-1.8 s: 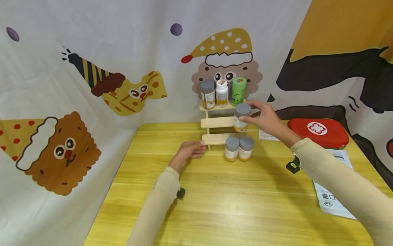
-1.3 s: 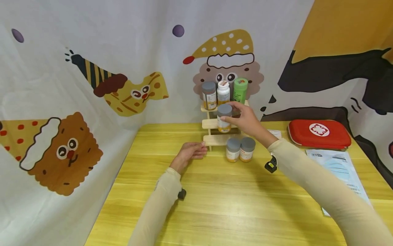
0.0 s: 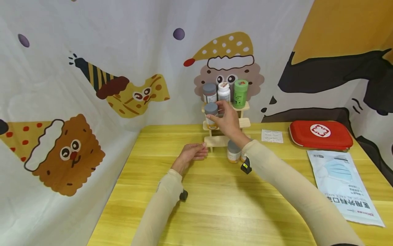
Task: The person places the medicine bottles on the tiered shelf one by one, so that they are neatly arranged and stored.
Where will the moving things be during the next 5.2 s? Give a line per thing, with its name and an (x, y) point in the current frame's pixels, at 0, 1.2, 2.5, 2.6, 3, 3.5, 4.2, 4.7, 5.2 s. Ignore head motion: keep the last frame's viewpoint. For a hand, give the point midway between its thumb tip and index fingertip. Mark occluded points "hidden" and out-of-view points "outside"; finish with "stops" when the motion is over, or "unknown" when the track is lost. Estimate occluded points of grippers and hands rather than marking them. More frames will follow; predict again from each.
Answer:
grey-capped medicine bottle with white and orange label: (247, 153) (247, 153) (247, 151) (248, 152) (248, 151) (249, 150) (251, 142) (249, 132) (239, 121)
right hand: (212, 110) (218, 117) (250, 144) (251, 145) (251, 145) (252, 145) (254, 136) (251, 126) (241, 115)

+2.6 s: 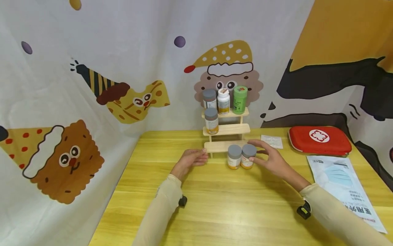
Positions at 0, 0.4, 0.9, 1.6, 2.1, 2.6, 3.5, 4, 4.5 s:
grey-capped medicine bottle with white and orange label: (248, 156) (248, 156) (249, 155) (252, 147) (249, 137) (239, 126) (227, 121) stops
right hand: (251, 150) (251, 150) (252, 150) (254, 141) (251, 131) (241, 120) (229, 114) stops

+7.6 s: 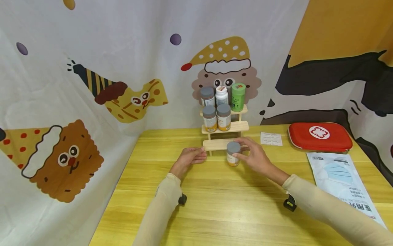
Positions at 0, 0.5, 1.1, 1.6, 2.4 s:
grey-capped medicine bottle with white and orange label: (233, 154) (238, 146) (243, 126) (242, 118) (239, 116)
right hand: (235, 148) (241, 139) (246, 118) (244, 111) (241, 108)

